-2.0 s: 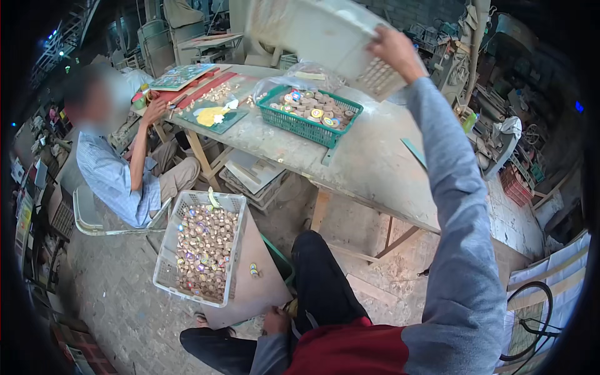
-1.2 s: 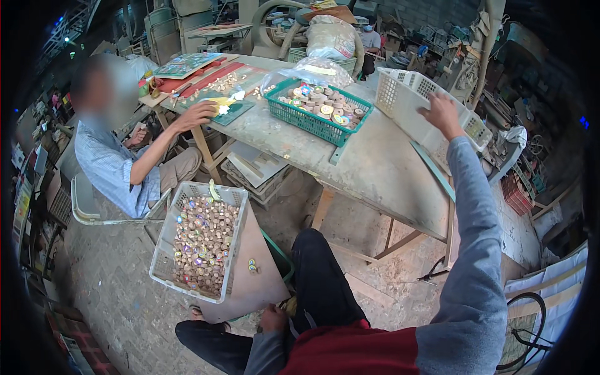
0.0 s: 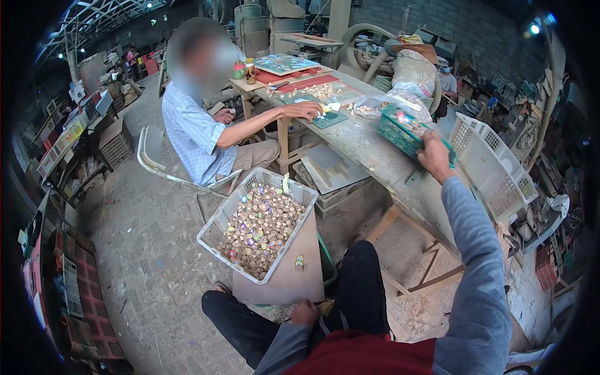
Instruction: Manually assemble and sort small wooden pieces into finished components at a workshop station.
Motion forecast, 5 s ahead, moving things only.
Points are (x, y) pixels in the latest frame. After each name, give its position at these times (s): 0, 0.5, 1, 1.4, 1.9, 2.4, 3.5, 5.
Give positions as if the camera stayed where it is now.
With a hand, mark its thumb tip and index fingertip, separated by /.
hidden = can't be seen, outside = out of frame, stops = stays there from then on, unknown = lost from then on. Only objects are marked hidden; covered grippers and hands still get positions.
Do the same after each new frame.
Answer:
green basket of wooden discs: (412, 135) (448, 177) (456, 188) (442, 174) stops
clear plastic bag of wooden pegs: (380, 106) (380, 106) (380, 106) (380, 106) (393, 109) (389, 106) stops
right hand: (423, 151)/(423, 139) (456, 203)/(463, 189) (462, 224)/(467, 211) (390, 123)/(391, 123) (365, 111)/(368, 111) (359, 105)/(360, 102) (341, 104)/(343, 103) (315, 135)/(330, 105)

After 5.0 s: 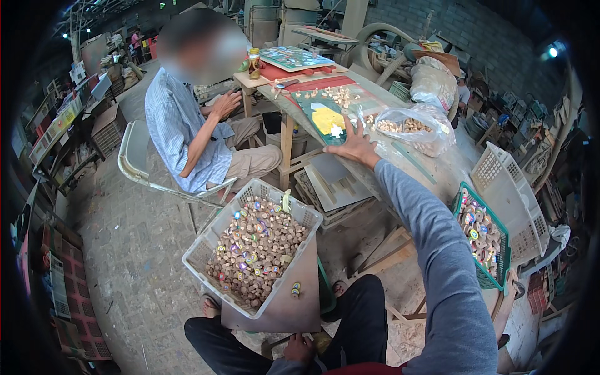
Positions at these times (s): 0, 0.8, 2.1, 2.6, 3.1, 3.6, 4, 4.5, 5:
green board with yellow patch: (327, 119) (352, 112) (343, 137) stops
small plastic glue pouch: (359, 116) (379, 118) (361, 138) (368, 139) stops
left hand: (308, 339)/(301, 333) (308, 339)/(301, 331) (350, 175)/(350, 164) (353, 177)/(352, 167) (355, 176)/(352, 168) stops
right hand: (327, 152)/(347, 116) (368, 145)/(385, 105) (370, 144)/(366, 137) (376, 141)/(374, 138) (371, 129)/(366, 133) (371, 138)/(364, 136) (369, 144)/(370, 141) (372, 135)/(368, 133) (377, 135)/(370, 132)

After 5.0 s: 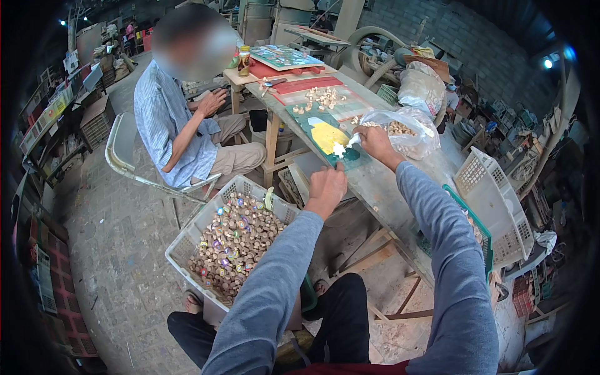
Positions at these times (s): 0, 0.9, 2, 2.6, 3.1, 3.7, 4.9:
small plastic glue pouch: (355, 140) (353, 144) (354, 143) (354, 142) (356, 141) (358, 147) (370, 155)
left hand: (342, 176)/(337, 167) (341, 176)/(337, 166) (343, 177)/(338, 165) (340, 178)/(336, 166) (342, 178)/(338, 165) (341, 178)/(337, 166) (267, 322)/(269, 320)
right hand: (362, 136)/(355, 133) (360, 142)/(355, 138) (359, 140)/(352, 135) (358, 145)/(350, 142) (357, 141)/(354, 137) (359, 148)/(360, 142) (362, 122)/(367, 119)

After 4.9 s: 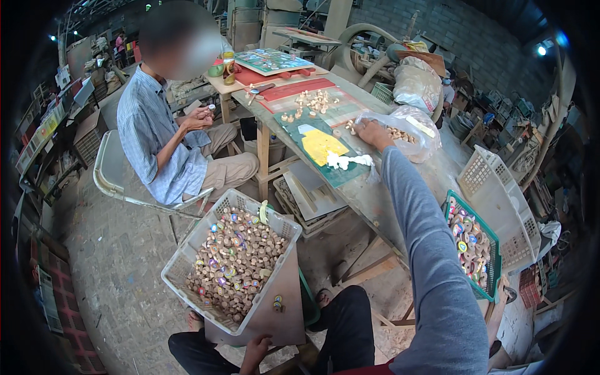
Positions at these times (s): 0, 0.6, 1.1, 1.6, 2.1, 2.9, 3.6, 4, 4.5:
handful of wooden pegs: hidden hidden hidden hidden (396, 148) (391, 194) (387, 212) (400, 216) (400, 216)
wooden disc with blue H sticker: hidden hidden hidden hidden hidden hidden (260, 334) (283, 351) (281, 347)
small wooden peg: hidden hidden hidden hidden hidden hidden (384, 179) (354, 160) (347, 157)
left hand: (269, 339)/(271, 336) (266, 334)/(269, 333) (263, 332)/(265, 331) (257, 330)/(259, 328) (259, 325)/(262, 324) (260, 322)/(263, 320) (257, 327)/(263, 325) (277, 348)/(280, 342) (277, 348)/(280, 342)
right hand: (357, 125)/(362, 121) (363, 134)/(368, 126) (368, 136)/(371, 131) (381, 131)/(386, 128) (386, 129)/(390, 135) (382, 182)/(393, 176) (382, 200)/(377, 195) (357, 164)/(358, 158) (352, 159)/(353, 155)

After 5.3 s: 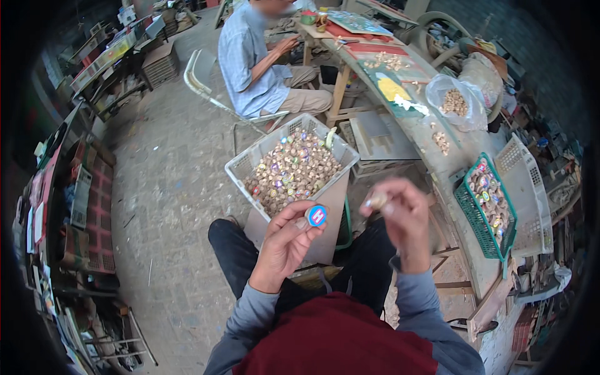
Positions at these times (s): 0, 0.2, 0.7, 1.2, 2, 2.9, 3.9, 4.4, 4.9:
wooden disc with blue H sticker: (317, 216) (324, 228) (328, 235) (324, 231) (325, 233) (313, 237) (290, 235) (294, 223) hidden
small wooden peg: (376, 201) (349, 231) (351, 233) (342, 229) (337, 232) (322, 225) (293, 231) hidden hidden
left hand: (300, 220)/(311, 203) (307, 232)/(317, 210) (321, 247)/(324, 215) (321, 245)/(318, 218) (321, 245)/(322, 221) (308, 233)/(314, 226) (289, 238)/(287, 231) (295, 219)/(293, 218) (285, 204)/(284, 200)
right hand: (382, 204)/(378, 186) (355, 238)/(354, 218) (357, 239)/(355, 219) (345, 239)/(344, 218) (343, 239)/(341, 222) (329, 243)/(331, 207) (338, 228)/(347, 202) (378, 220)/(380, 215) (381, 223)/(382, 220)

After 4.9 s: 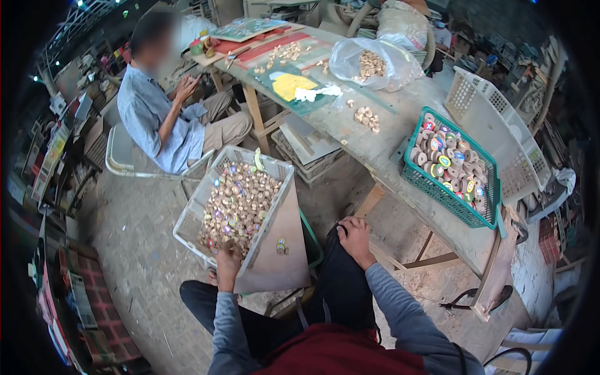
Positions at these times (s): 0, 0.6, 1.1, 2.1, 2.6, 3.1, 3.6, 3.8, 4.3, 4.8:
green basket of wooden discs: (452, 166) (452, 166) (452, 166) (452, 166) (452, 166) (449, 164) (453, 162) (450, 154) (298, 258) (304, 254)
small stack of stickered wooden discs: (282, 247) (282, 247) (282, 247) (282, 247) (279, 251) (275, 255) (250, 274) (232, 282) (212, 280) (225, 277)
left hand: (237, 247)/(235, 243) (275, 282)/(272, 275) (273, 284)/(270, 277) (285, 282)/(282, 275) (293, 247)/(284, 237) (284, 255)/(281, 253) (250, 263)/(255, 263) (230, 270)/(235, 269) (206, 272)/(213, 266) (218, 268)/(225, 265)
right hand: (341, 228)/(341, 223) (371, 125)/(379, 115) (368, 128)/(374, 117) (362, 239)/(357, 244) (387, 281)/(373, 291) (456, 189)/(442, 201) (467, 202)/(450, 205) (471, 208)/(452, 211) (344, 270)/(349, 269) (335, 258)/(339, 255)

